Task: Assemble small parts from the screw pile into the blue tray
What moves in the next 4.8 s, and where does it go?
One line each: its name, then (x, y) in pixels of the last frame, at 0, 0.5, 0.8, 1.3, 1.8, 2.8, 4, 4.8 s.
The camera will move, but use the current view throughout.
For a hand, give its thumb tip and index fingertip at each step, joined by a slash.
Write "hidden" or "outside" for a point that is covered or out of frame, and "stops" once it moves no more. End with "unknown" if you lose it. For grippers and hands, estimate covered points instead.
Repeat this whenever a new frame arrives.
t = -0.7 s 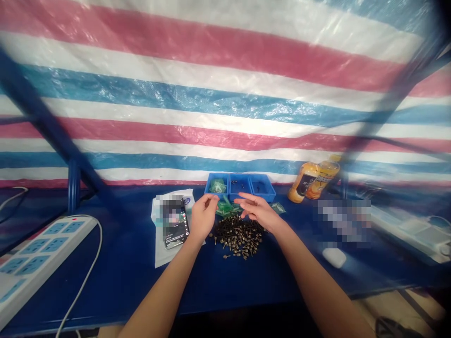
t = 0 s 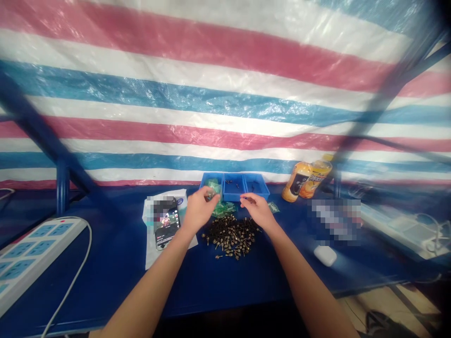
left hand: (218, 193)/(214, 192) (219, 200)/(218, 198) (227, 205)/(225, 193) (228, 205)/(223, 211) (224, 206)/(228, 201) (213, 190)/(211, 185) (226, 208)/(229, 206) (207, 197)/(206, 194)
right hand: (241, 199)/(239, 198) (237, 209)/(233, 208) (237, 201)/(234, 201) (230, 208)/(232, 209) (237, 205)/(232, 199) (242, 197)/(240, 196) (251, 207)/(244, 209) (252, 209)/(248, 210)

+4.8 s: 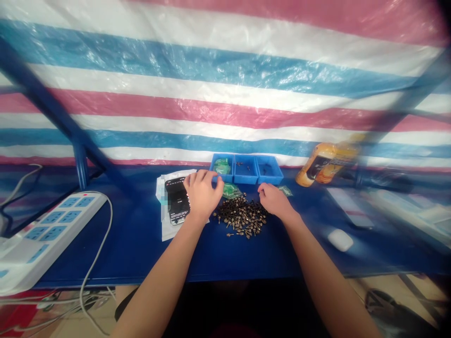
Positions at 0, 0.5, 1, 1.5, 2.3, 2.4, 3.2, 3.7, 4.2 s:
small clear bag of green parts: (285, 191) (285, 191) (285, 191) (285, 191) (274, 177) (262, 177) (244, 184) (243, 183) (243, 187)
left hand: (217, 177)/(216, 175) (233, 187)/(234, 187) (236, 189)/(238, 189) (237, 190)/(238, 191) (237, 189)/(239, 187) (242, 190)/(241, 184) (241, 186)/(234, 196) (237, 188)/(242, 184) (242, 188)/(238, 179)
right hand: (263, 192)/(259, 193) (259, 190)/(255, 189) (252, 184)/(253, 191) (258, 175)/(258, 173) (271, 181)/(270, 176) (261, 182)/(260, 175) (246, 186)/(244, 189) (251, 182)/(249, 178) (246, 188)/(244, 185)

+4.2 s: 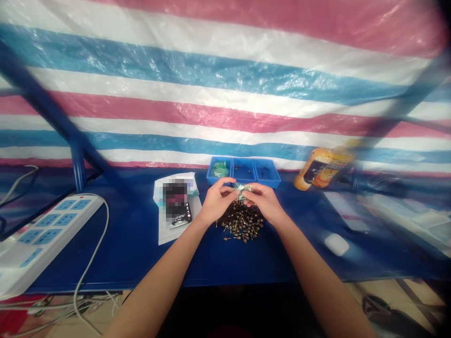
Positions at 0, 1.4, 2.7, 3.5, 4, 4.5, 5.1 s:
small clear bag of green parts: (241, 192) (229, 194) (229, 194) (229, 194) (229, 194) (229, 194) hidden
left hand: (240, 192)/(236, 183) (228, 187)/(222, 176) (238, 198)/(241, 195) (236, 196)/(238, 195) (234, 194)/(234, 195) (217, 185)/(215, 186) (232, 193)/(234, 193)
right hand: (244, 192)/(242, 189) (262, 204)/(258, 203) (268, 197)/(262, 195) (261, 185)/(265, 196) (254, 184)/(255, 180) (254, 190)/(254, 192) (252, 204)/(250, 204)

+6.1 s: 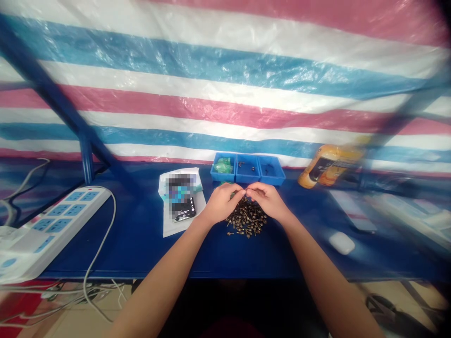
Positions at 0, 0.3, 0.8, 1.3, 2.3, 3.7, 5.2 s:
right hand: (247, 191)/(247, 194) (256, 181)/(257, 195) (267, 175)/(272, 172) (251, 198)/(252, 196) (257, 197)/(253, 198) (245, 195)/(240, 191) (267, 176)/(269, 174)

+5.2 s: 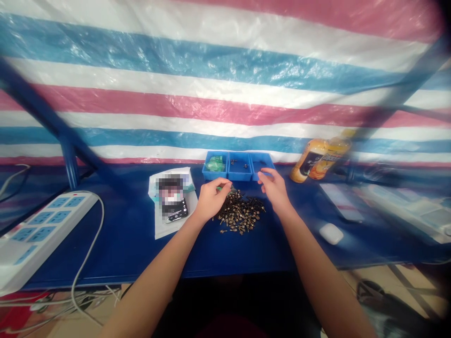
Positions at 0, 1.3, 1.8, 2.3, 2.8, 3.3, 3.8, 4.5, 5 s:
right hand: (258, 173)/(260, 171) (255, 197)/(250, 198) (254, 198)/(250, 199) (253, 196)/(251, 198) (256, 192)/(251, 193) (254, 190)/(249, 191) (254, 190)/(250, 190) (255, 191)/(252, 191) (253, 186)/(251, 186)

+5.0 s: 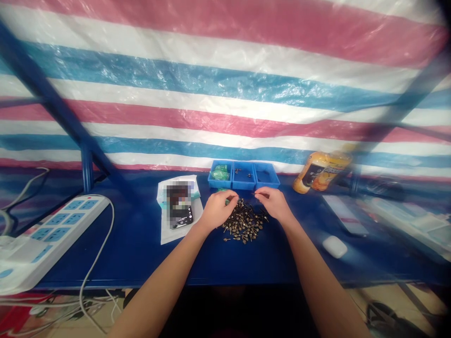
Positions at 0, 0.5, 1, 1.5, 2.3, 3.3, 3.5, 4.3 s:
left hand: (238, 198)/(240, 199) (246, 201)/(249, 199) (243, 198)/(241, 198) (243, 199)/(239, 201) (240, 196)/(231, 198) stops
right hand: (257, 195)/(255, 194) (244, 195)/(244, 193) (245, 194)/(245, 193) (244, 197)/(244, 196) (245, 196)/(245, 194) (263, 180)/(265, 181) (253, 188)/(252, 188) (242, 197)/(246, 200)

